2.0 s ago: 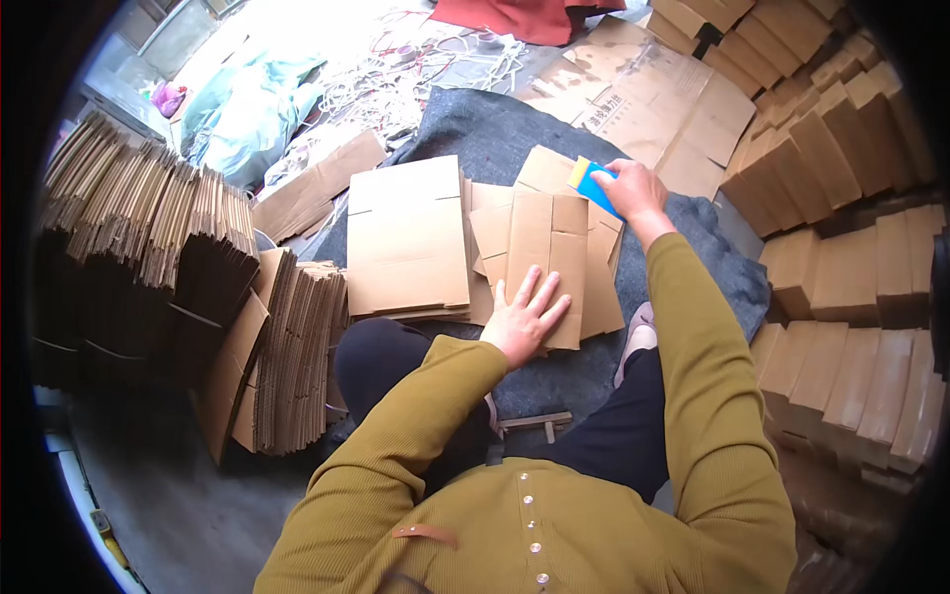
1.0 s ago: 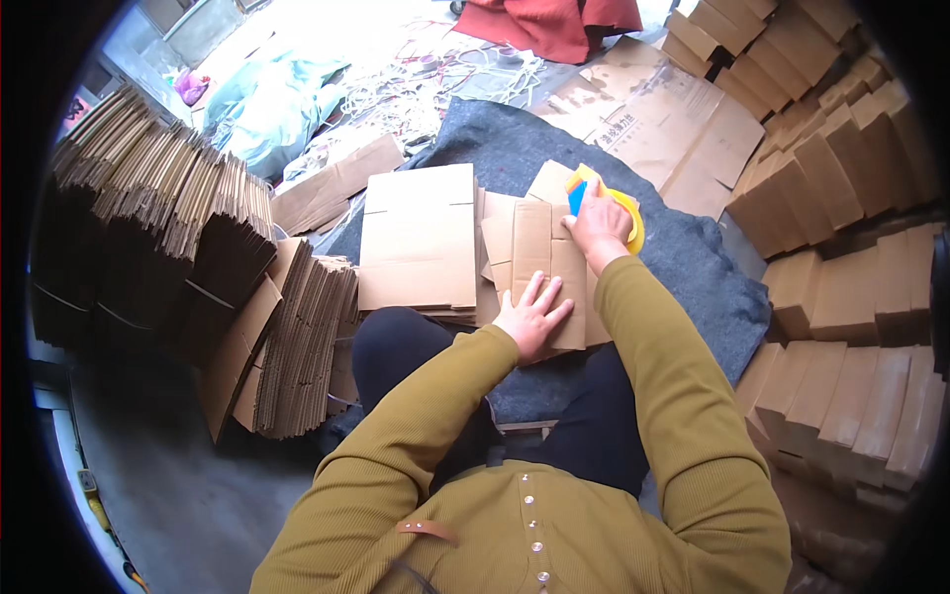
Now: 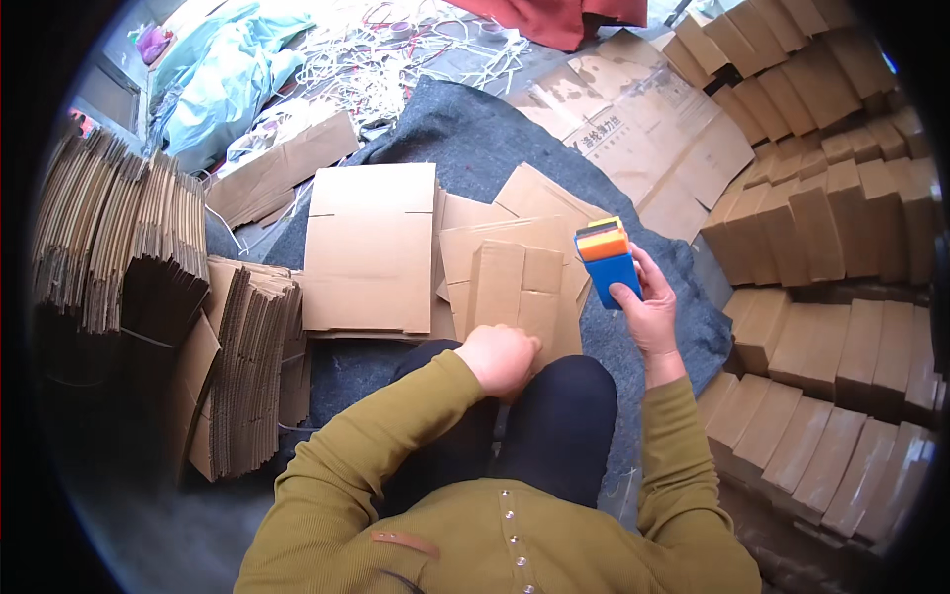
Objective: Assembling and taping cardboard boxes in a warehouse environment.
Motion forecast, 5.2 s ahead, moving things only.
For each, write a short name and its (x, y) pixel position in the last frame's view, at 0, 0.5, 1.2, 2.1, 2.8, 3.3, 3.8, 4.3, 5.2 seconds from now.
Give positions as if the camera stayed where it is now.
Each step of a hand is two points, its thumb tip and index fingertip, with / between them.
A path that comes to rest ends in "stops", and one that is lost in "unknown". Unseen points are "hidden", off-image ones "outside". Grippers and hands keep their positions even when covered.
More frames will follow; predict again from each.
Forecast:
blue and yellow tape dispenser: (610, 264) (609, 315) (596, 296) (587, 287) (629, 294) (596, 290) (591, 293) (625, 299) (624, 390)
brown cardboard box: (515, 304) (508, 325) (508, 325) (517, 317) (518, 318) (518, 318) (512, 320) (522, 320) (518, 329)
left hand: (521, 368)/(521, 361) (591, 276)/(595, 281) (462, 246)/(460, 253) (460, 264)/(453, 242) (540, 247)/(524, 253) (548, 269)/(520, 254) (545, 263)/(513, 250) (529, 226)/(518, 201) (485, 344)/(485, 357)
right hand: (610, 286)/(627, 245) (621, 346)/(627, 302) (613, 298)/(609, 271) (603, 288)/(595, 268) (634, 294)/(647, 294) (585, 287)/(604, 280) (553, 287)/(553, 255) (635, 303)/(634, 288) (627, 389)/(631, 380)

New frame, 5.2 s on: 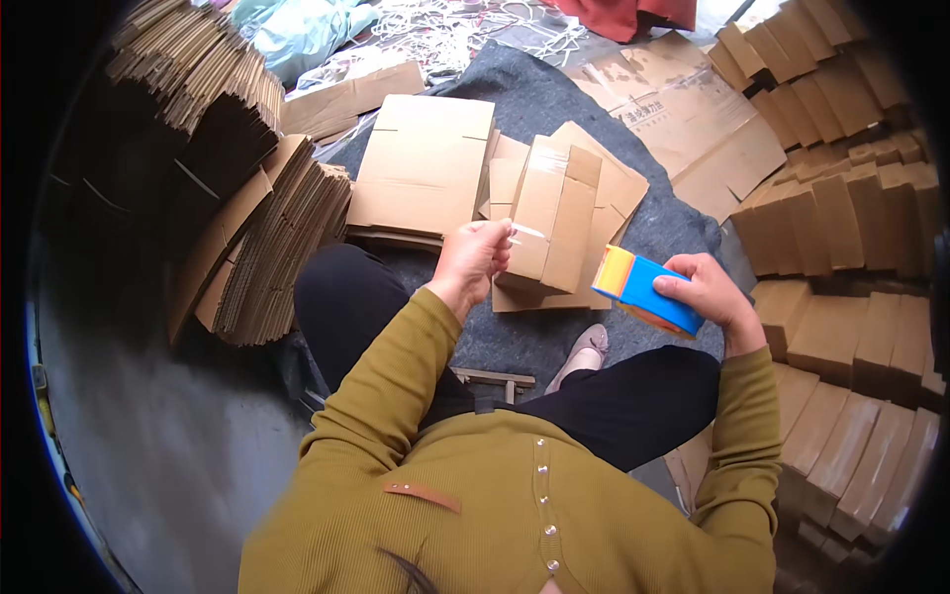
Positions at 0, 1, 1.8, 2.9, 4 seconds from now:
blue and yellow tape dispenser: (647, 291) (604, 294) (595, 284) (609, 307) (632, 317)
brown cardboard box: (552, 215) (557, 234) (546, 226) (558, 226) (576, 233)
left hand: (520, 225)/(518, 239) (510, 254)/(485, 258) (540, 304)/(545, 300) (545, 297)/(545, 299) (527, 180)/(496, 183)
right hand: (650, 283)/(654, 286) (605, 289)/(617, 287) (598, 276)/(606, 279) (580, 291)/(590, 267) (626, 294)/(632, 288)

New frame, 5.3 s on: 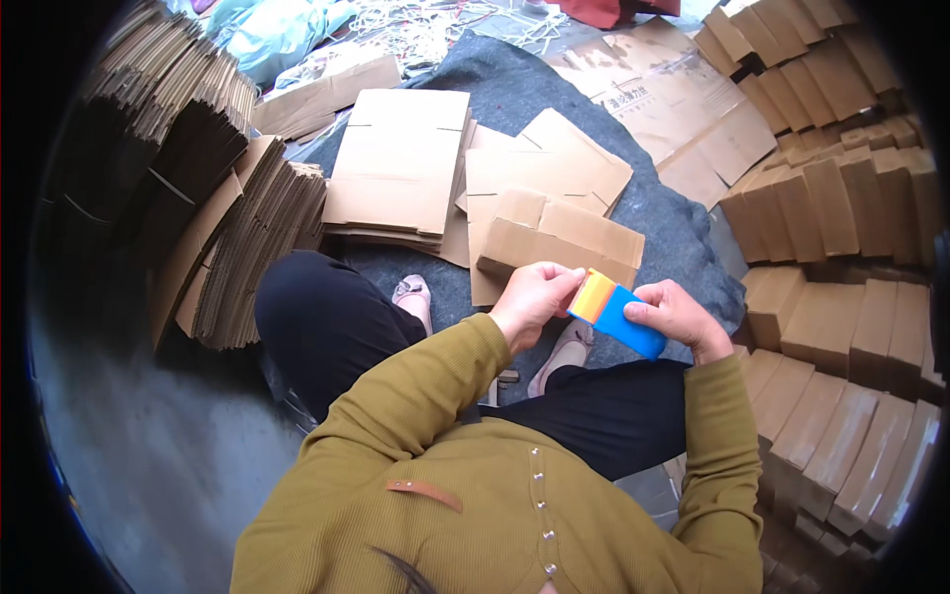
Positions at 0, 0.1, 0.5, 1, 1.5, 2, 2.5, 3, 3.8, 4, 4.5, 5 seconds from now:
blue and yellow tape dispenser: (616, 315) (603, 304) (618, 274) (594, 248) (582, 259) (577, 274) (577, 275) (573, 270) (587, 246) (589, 250) (592, 267) (646, 291)
brown cardboard box: (564, 245) (564, 245) (564, 245) (564, 245) (540, 254) (537, 263) (546, 267) (543, 259) (539, 250) (554, 250) stops
left hand: (580, 265)/(581, 279) (563, 261)/(563, 274) (480, 202)/(475, 215) (478, 198)/(472, 211) (499, 229)/(496, 235) (497, 239)/(498, 240) (484, 263)/(481, 255) (507, 240)/(493, 240) (503, 305)/(505, 307) (528, 263)/(541, 248) unknown
right hand: (627, 313)/(622, 313) (621, 312)/(612, 311) (640, 274)/(640, 282) (601, 235)/(617, 250) (582, 247)/(609, 257) (583, 267)/(612, 274) (581, 267)/(611, 275) (577, 258)/(608, 267) (581, 228)/(610, 235) (578, 231)/(605, 234) (594, 268)/(611, 262) (654, 293)/(667, 296)

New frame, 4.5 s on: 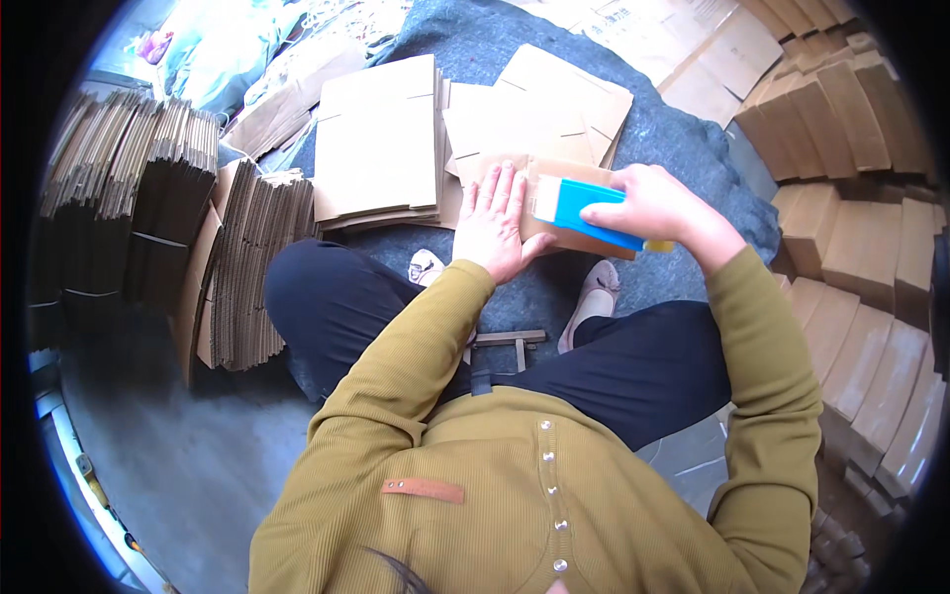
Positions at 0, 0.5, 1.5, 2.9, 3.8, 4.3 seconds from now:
blue and yellow tape dispenser: (592, 212) (663, 230) (708, 248) (678, 258) (685, 265) (753, 196)
brown cardboard box: (552, 203) (556, 205) (552, 207) (538, 194) (584, 192) (670, 21)
brown cardboard box: (517, 134) (517, 134) (517, 134) (517, 134) (517, 134) (526, 164)
right hand: (593, 215)/(616, 203) (671, 232)/(688, 232) (715, 251)/(722, 250) (617, 206)/(631, 226) (676, 222)/(677, 228) (757, 176)/(760, 170)

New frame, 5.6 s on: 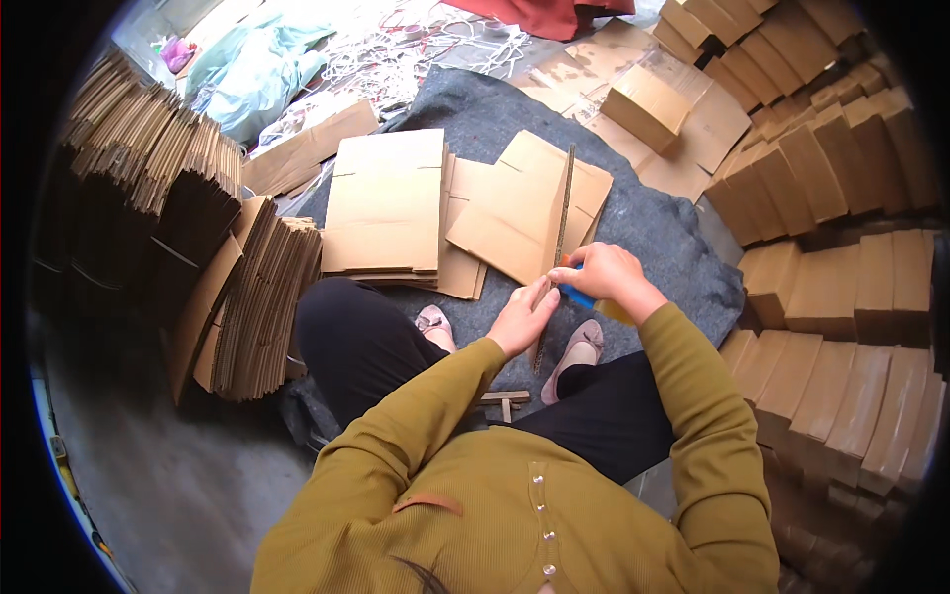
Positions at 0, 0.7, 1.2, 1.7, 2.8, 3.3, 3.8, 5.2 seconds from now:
blue and yellow tape dispenser: (591, 297) (616, 300) (629, 269) (612, 261) (609, 249) (638, 232) (635, 234) (599, 297)
brown cardboard box: (557, 252) (562, 248) (566, 230) (559, 220) (564, 210) (561, 210) stops
left hand: (556, 301)/(539, 278) (520, 288)/(531, 249) (511, 261)/(509, 255) (545, 242)/(541, 225) (582, 236)/(547, 186) (565, 250)/(557, 210) (563, 246)/(557, 210) (561, 206)/(559, 170)
right hand: (554, 276)/(573, 270) (601, 270)/(604, 266) (626, 232)/(626, 236) (609, 219)/(612, 225) (601, 211)/(604, 217) (568, 205)/(595, 204) (562, 213)/(595, 206) (539, 287)/(568, 245)

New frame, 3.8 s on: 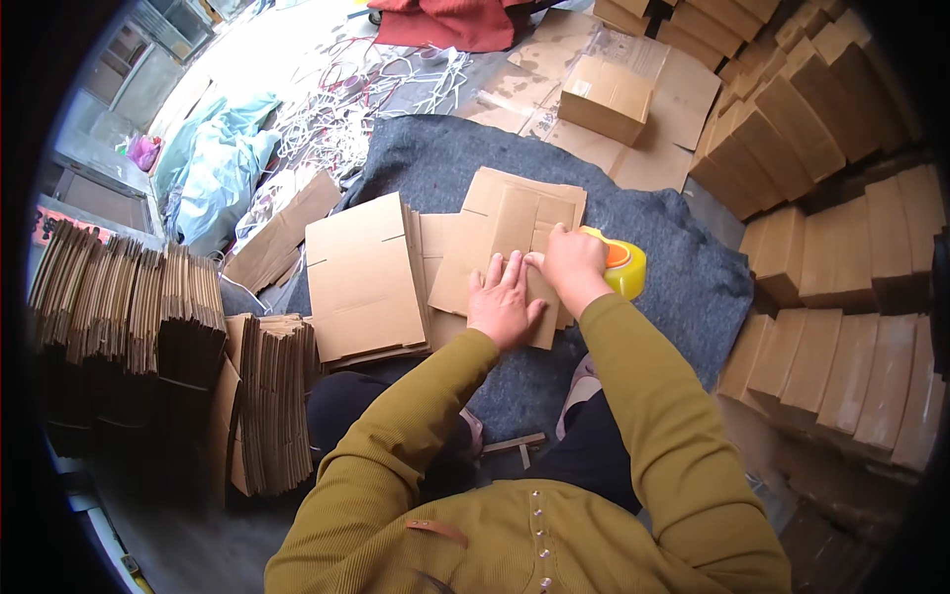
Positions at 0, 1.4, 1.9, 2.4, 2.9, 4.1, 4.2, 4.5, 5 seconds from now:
blue and yellow tape dispenser: (615, 263) (589, 339) (616, 295) (613, 274) (620, 226) (551, 247) (552, 246) (569, 234) (567, 232)
brown cardboard box: (527, 258) (526, 266) (522, 263) (529, 265) (516, 252) (482, 249) (482, 249) (482, 249) (500, 258)
left hand: (538, 299)/(524, 261) (529, 253)/(518, 214) (517, 311)/(517, 258) (523, 303)/(520, 280) (530, 318)/(523, 302) (501, 228)/(508, 235) (498, 228)/(504, 235) (461, 219)/(463, 225) (484, 229)/(486, 231)
right hand: (531, 262)/(565, 242) (523, 345)/(545, 293) (551, 324)/(560, 304) (594, 280)/(595, 273) (645, 212)/(643, 206) (564, 242)/(570, 232) (565, 242)/(571, 233) (577, 229)/(585, 220) (576, 229)/(583, 219)

